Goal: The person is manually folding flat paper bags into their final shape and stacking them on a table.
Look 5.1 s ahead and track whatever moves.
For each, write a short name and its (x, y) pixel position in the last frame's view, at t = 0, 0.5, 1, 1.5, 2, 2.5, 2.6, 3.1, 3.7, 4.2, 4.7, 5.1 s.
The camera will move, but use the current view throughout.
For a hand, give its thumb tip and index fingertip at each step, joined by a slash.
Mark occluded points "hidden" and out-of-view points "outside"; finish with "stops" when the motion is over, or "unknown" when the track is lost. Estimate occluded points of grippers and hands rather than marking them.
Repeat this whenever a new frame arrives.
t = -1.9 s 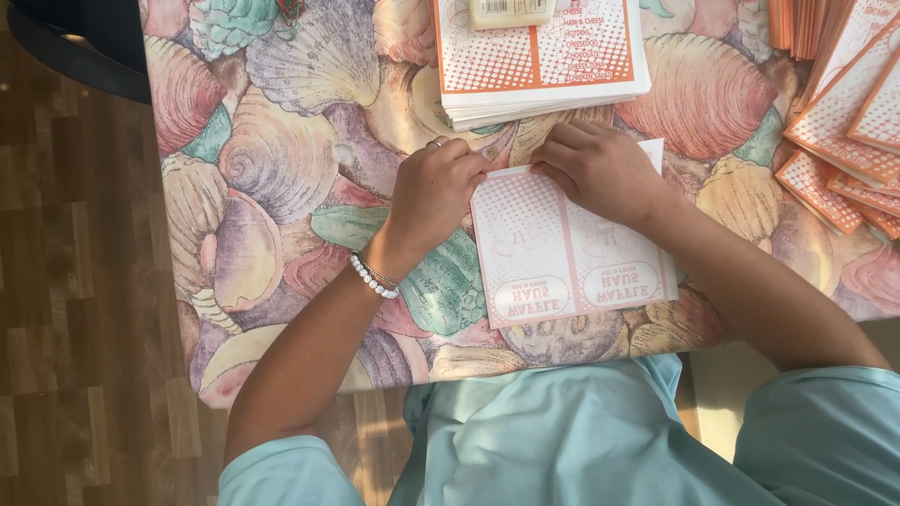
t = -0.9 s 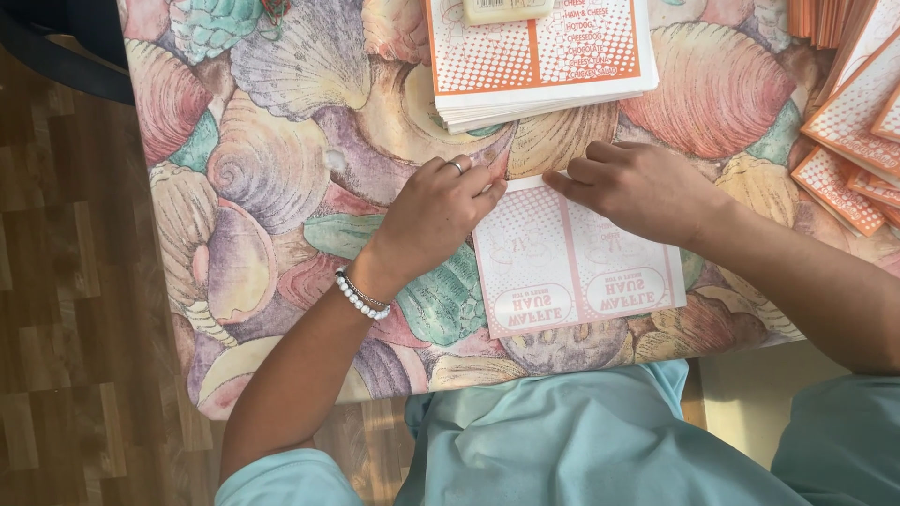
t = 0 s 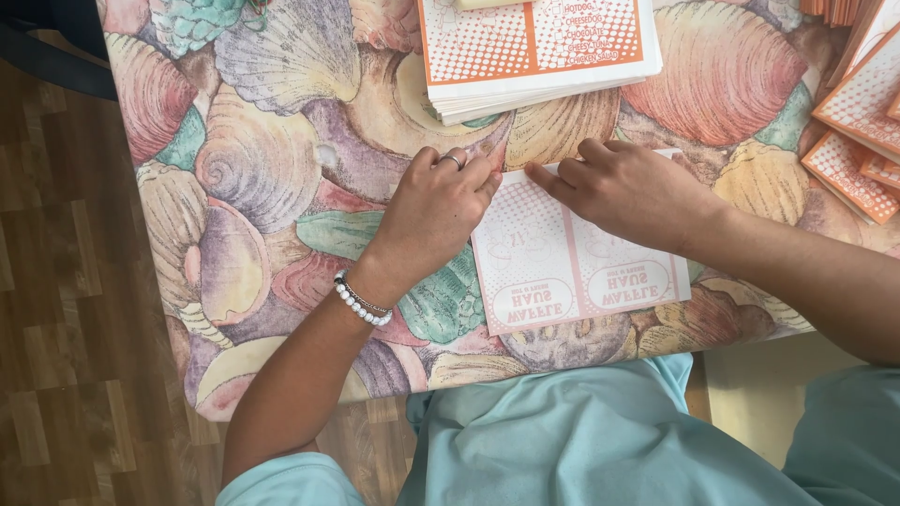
left hand: (490, 182)/(497, 179) (497, 181)/(497, 180) (459, 188)/(461, 194) (496, 215)/(510, 176) (504, 216)/(524, 174) (516, 209)/(544, 169) (523, 209)/(543, 168) (533, 206)/(563, 166) (533, 200)/(572, 162) (539, 212)/(573, 163) (543, 201)/(585, 161) (536, 200)/(586, 158)
right hand: (580, 184)/(544, 172) (581, 185)/(529, 171) (582, 185)/(529, 172) (582, 185)/(554, 169) (592, 183)/(573, 172) (616, 173)/(601, 168) (613, 174)/(594, 169) (635, 170)/(620, 163) (633, 167)/(616, 169) (649, 163)/(632, 164) (648, 163)/(641, 162) (689, 154)/(681, 150)

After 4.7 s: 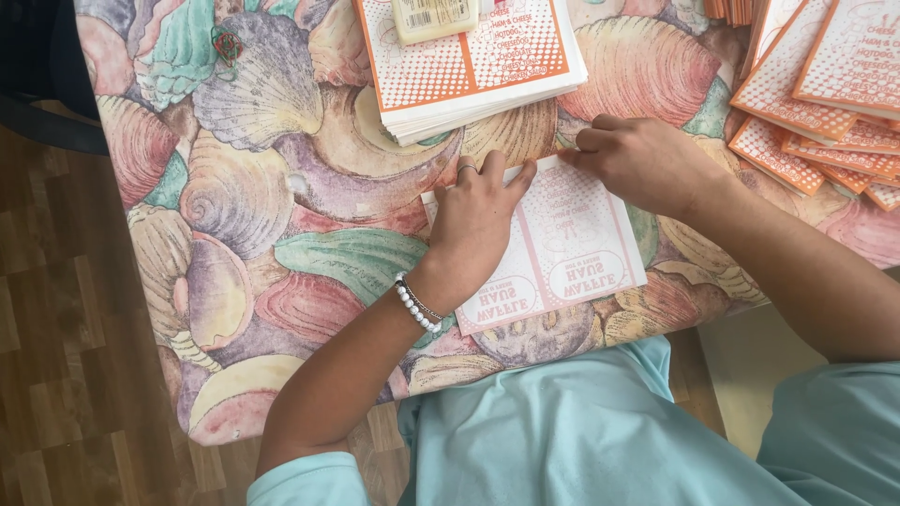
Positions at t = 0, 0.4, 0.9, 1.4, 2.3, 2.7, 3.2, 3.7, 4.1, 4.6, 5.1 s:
orange and white Waffle Haus paper bag: (533, 238) (533, 236) (529, 237) (529, 238) (529, 237) (535, 241) (538, 152) (525, 137) (540, 192) (505, 252) (506, 249)
left hand: (494, 204)/(526, 165) (488, 204)/(527, 162) (447, 216)/(466, 181) (443, 218)/(453, 184) (476, 204)/(477, 178) (532, 207)/(523, 159) (473, 174)/(469, 169) (471, 188)/(469, 186) (485, 230)/(487, 206) (432, 229)/(419, 199) (433, 229)/(418, 186)
right hand: (581, 160)/(576, 161) (620, 149)/(613, 147) (595, 162)/(586, 161) (553, 174)/(546, 174) (594, 153)/(586, 155) (631, 130)/(613, 119) (666, 95)/(656, 76) (424, 186)/(436, 115) (416, 121)/(421, 132) (423, 175)/(421, 165) (425, 173)/(423, 165)

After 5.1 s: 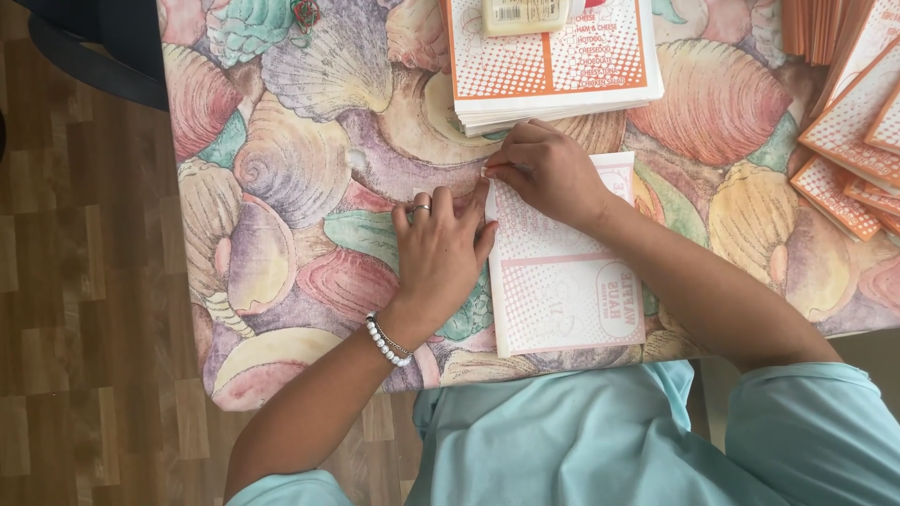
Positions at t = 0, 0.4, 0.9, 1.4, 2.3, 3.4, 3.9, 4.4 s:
left hand: (495, 226)/(485, 182) (495, 224)/(483, 180) (495, 224)/(487, 174) (493, 222)/(487, 177) (492, 223)/(482, 177) (499, 217)/(522, 174) (500, 216)/(532, 174) (504, 219)/(537, 171)
right hand: (491, 169)/(490, 161) (491, 170)/(491, 163) (506, 184)/(502, 187) (515, 188)/(526, 191) (513, 186)/(513, 186) (619, 171)/(603, 172) (610, 186)/(589, 182) (613, 187)/(582, 177)

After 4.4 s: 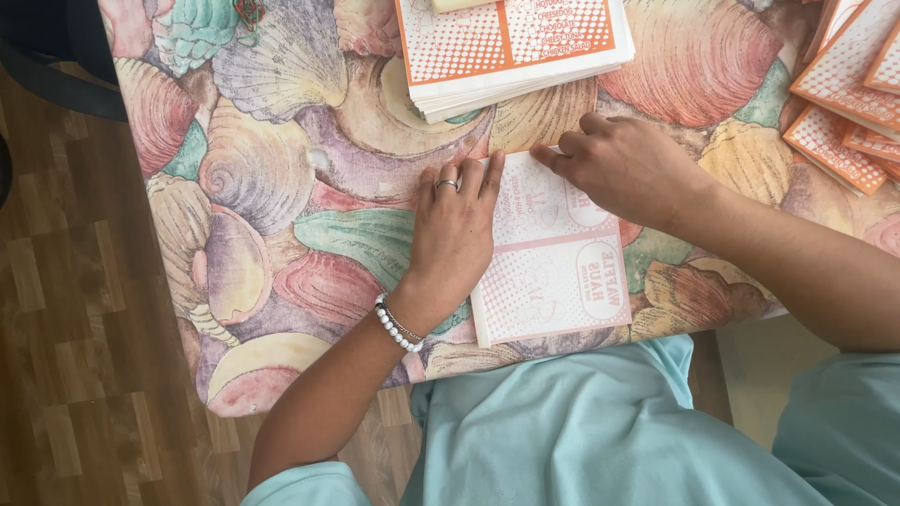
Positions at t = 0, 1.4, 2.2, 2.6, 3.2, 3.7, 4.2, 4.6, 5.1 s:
orange and white Waffle Haus paper bag: (546, 242) (544, 242) (538, 244) (540, 244) (547, 199) (602, 128) (573, 181) (545, 177) (593, 151)
left hand: (471, 208)/(501, 154) (485, 202)/(512, 155) (472, 188)/(484, 168) (499, 196)/(487, 167) (509, 156)/(486, 127) (499, 152)/(501, 134) (457, 120)/(466, 123) (498, 129)/(489, 111) (583, 164)/(551, 83)
right hand: (581, 164)/(549, 156) (615, 151)/(611, 157) (584, 166)/(581, 169) (583, 159)/(582, 165) (602, 187)/(630, 68) (623, 128)/(650, 93) (641, 152)/(637, 150) (639, 195)/(642, 48) (585, 144)/(616, 46)

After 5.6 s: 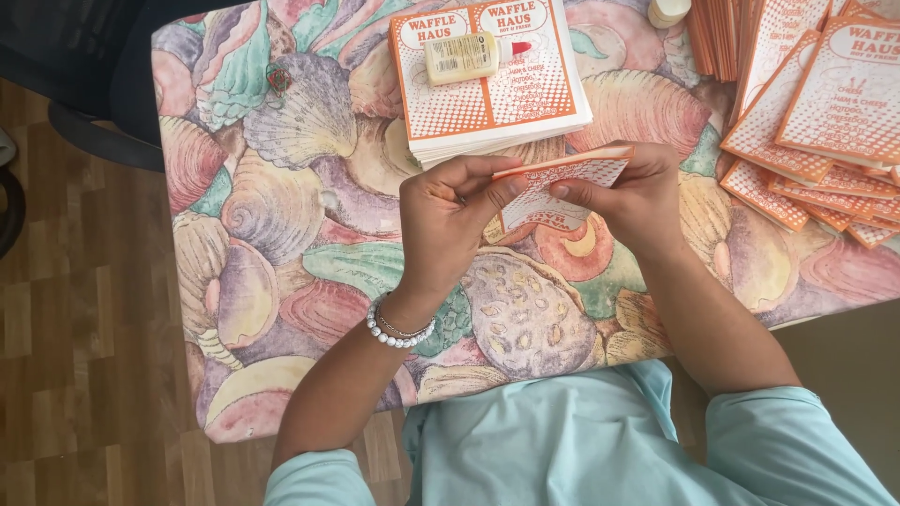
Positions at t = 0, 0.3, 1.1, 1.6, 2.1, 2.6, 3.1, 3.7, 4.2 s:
orange and white Waffle Haus paper bag: (557, 191) (554, 192) (528, 201) (527, 211) (527, 206) (530, 242) (526, 215) (547, 191) (535, 216)
left hand: (524, 178)/(518, 157) (521, 179)/(516, 163) (492, 185)/(505, 188) (494, 187)/(492, 179) (498, 191)/(496, 189) (504, 189)/(498, 184) (480, 159)/(482, 149) (465, 188)/(465, 193) (506, 264)/(507, 225)
right hand: (545, 192)/(565, 167) (546, 194)/(564, 171) (539, 213)/(556, 194) (590, 203)/(590, 170) (586, 188)/(591, 185) (601, 184)/(605, 182) (501, 199)/(517, 172) (524, 223)/(529, 224) (535, 266)/(531, 264)

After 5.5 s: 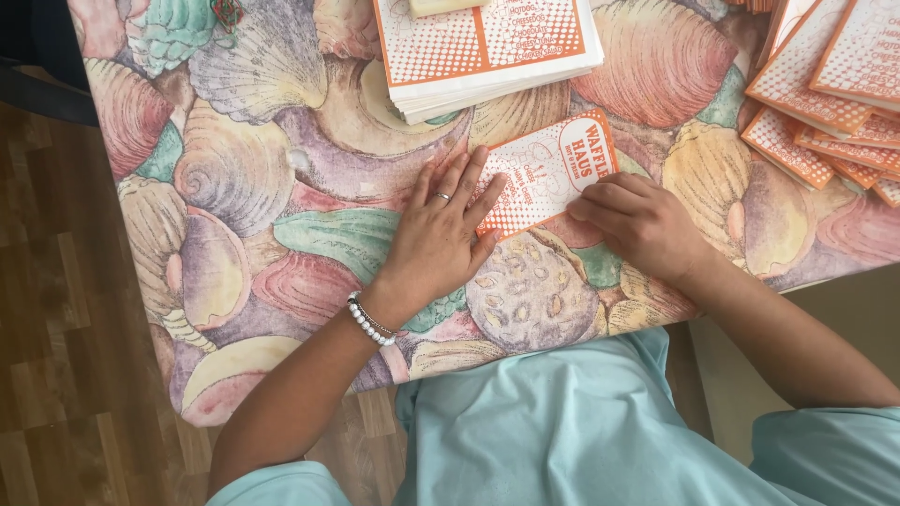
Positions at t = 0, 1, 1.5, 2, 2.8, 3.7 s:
orange and white Waffle Haus paper bag: (537, 176) (532, 176) (529, 175) (534, 175) (545, 175) outside
left hand: (499, 230)/(505, 176) (498, 229)/(504, 177) (497, 232)/(503, 174) (498, 231)/(491, 174) (500, 165)/(492, 141) (440, 105)/(434, 63)
right hand: (581, 210)/(576, 212) (516, 156)/(516, 154) (613, 139)/(583, 149) (570, 217)/(551, 205) (606, 119)/(595, 111) outside

